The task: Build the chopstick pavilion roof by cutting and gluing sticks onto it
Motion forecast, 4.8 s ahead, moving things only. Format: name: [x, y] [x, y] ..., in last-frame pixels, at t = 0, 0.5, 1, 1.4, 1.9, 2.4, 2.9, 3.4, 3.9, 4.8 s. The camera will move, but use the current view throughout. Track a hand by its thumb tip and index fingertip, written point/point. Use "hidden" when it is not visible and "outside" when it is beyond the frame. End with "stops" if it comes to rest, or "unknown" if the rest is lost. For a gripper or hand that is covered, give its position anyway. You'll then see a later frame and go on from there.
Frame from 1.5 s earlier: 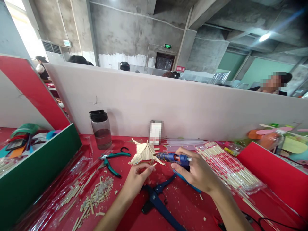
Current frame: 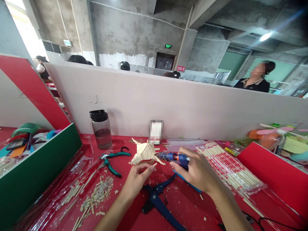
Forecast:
blue hot glue gun: [175, 157] [172, 162] [173, 161] [172, 163] [172, 172] [200, 161] [175, 170] [160, 186] [201, 161] [189, 150]
short chopstick piece: [154, 165] [155, 165] [155, 165] [155, 167] [154, 171] [153, 176] [155, 176] [157, 175] [159, 174] [156, 163]
left hand: [156, 165]/[156, 172] [156, 165]/[156, 173] [156, 166]/[156, 173] [156, 166]/[156, 174] outside [151, 177]/[151, 186] [153, 218]/[152, 225] [154, 228]/outside [159, 174]/[153, 186] [158, 163]/[157, 170]
right hand: [172, 161]/[181, 165] [169, 165]/[178, 169] [170, 164]/[179, 168] [170, 166]/[180, 170] [171, 179]/[180, 179] [209, 173]/[201, 179] [183, 182]/[174, 170] [171, 192]/[164, 190] [215, 183]/[200, 176] [191, 159]/[190, 157]

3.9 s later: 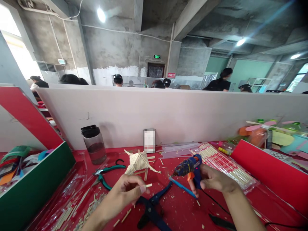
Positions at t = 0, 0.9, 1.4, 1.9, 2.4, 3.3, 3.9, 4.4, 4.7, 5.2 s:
blue hot glue gun: [189, 167] [183, 156] [181, 165] stops
short chopstick piece: [148, 185] [148, 173] [145, 172] [144, 171] [143, 170] [142, 169] [142, 169] hidden hidden hidden
left hand: [147, 185]/[144, 199] [149, 174]/[150, 181] [146, 173]/[149, 178] [145, 172]/[147, 176] [144, 171]/[146, 175] [143, 170]/[145, 177] [142, 179]/[141, 176] [141, 178]/[142, 173] [141, 179]/[142, 175] [140, 181]/[143, 181]
right hand: [202, 188]/[191, 182] [186, 165]/[185, 162] [183, 172]/[186, 167] [152, 174]/[150, 167] [151, 173]/[147, 171] [150, 175]/[146, 173] [151, 175]/[141, 168] stops

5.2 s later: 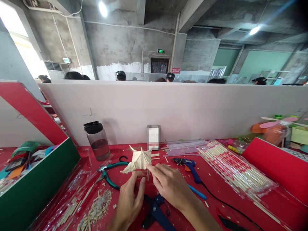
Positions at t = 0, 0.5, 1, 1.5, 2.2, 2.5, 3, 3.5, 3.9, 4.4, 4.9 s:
left hand: [144, 179]/[147, 179] [147, 180]/[150, 178] [147, 170]/[149, 181] [147, 170]/[149, 179] [147, 170]/[149, 179] [147, 170]/[149, 179] [147, 170]/[149, 178] [146, 169]/[149, 179] [149, 172]/[150, 184] [146, 168]/[148, 180] [153, 179]/[151, 189]
right hand: [156, 174]/[146, 167] [155, 176]/[144, 168] [155, 175]/[144, 168] [155, 176]/[144, 168] [153, 175]/[147, 168] [154, 174]/[143, 167] [154, 174]/[149, 172] [154, 174]/[149, 175] [154, 173]/[152, 170] stops

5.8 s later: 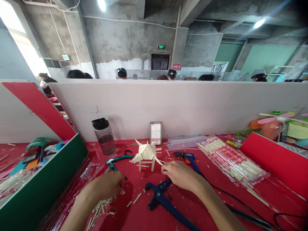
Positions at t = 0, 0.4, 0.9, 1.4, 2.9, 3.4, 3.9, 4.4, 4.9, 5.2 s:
dark blue pipe cutter: [159, 194] [160, 197] [163, 203] [164, 204] [164, 201] stops
short chopstick piece: [137, 198] [137, 198] [137, 198] [139, 196] [163, 176] [166, 181] [164, 171] [163, 172] stops
left hand: [119, 191]/[122, 192] [120, 203]/[125, 200] [123, 200]/[126, 205] [138, 193]/[135, 201] [165, 181]/[160, 192] [164, 181]/[160, 191] [166, 174]/[161, 187] [167, 175]/[164, 183] [164, 174]/[163, 168] [163, 175]/[164, 170]
right hand: [165, 172]/[165, 176] [166, 198]/[164, 190] [173, 206]/[168, 197] [170, 200]/[168, 193] [162, 172]/[163, 173] [168, 183]/[164, 183] [165, 167]/[165, 170] [162, 170]/[164, 173] stops

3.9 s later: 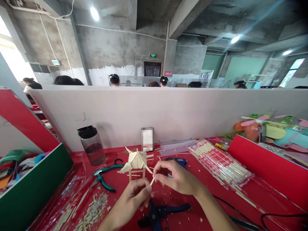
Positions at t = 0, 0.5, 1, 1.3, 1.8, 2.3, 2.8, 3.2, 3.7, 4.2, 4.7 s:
short chopstick piece: [153, 182] [152, 182] [151, 183] [150, 183] [149, 182] [146, 189] [146, 188] [146, 190] [147, 187] [144, 182] [144, 172]
left hand: [154, 185]/[151, 199] [155, 185]/[154, 195] [153, 185]/[153, 177] [152, 186]/[153, 180] [151, 185]/[153, 178] [148, 191]/[149, 184] [148, 190]/[149, 185] [148, 191]/[149, 186] [151, 189]/[149, 195] [147, 186]/[146, 184] [146, 174]/[146, 179]
right hand: [154, 177]/[154, 179] [151, 180]/[153, 183] [150, 178]/[153, 180] [150, 180]/[152, 182] [149, 181]/[152, 186] [148, 187]/[151, 194] [148, 186]/[148, 191] [148, 185]/[147, 191] [150, 184]/[148, 190] [159, 204]/[160, 205] [155, 176]/[152, 168]

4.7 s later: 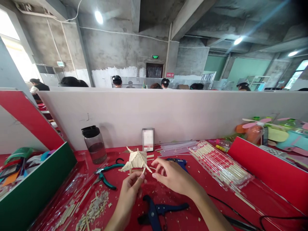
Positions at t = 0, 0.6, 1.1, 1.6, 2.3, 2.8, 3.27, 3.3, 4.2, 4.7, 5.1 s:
right hand: [154, 174]/[151, 167] [149, 174]/[144, 163] stops

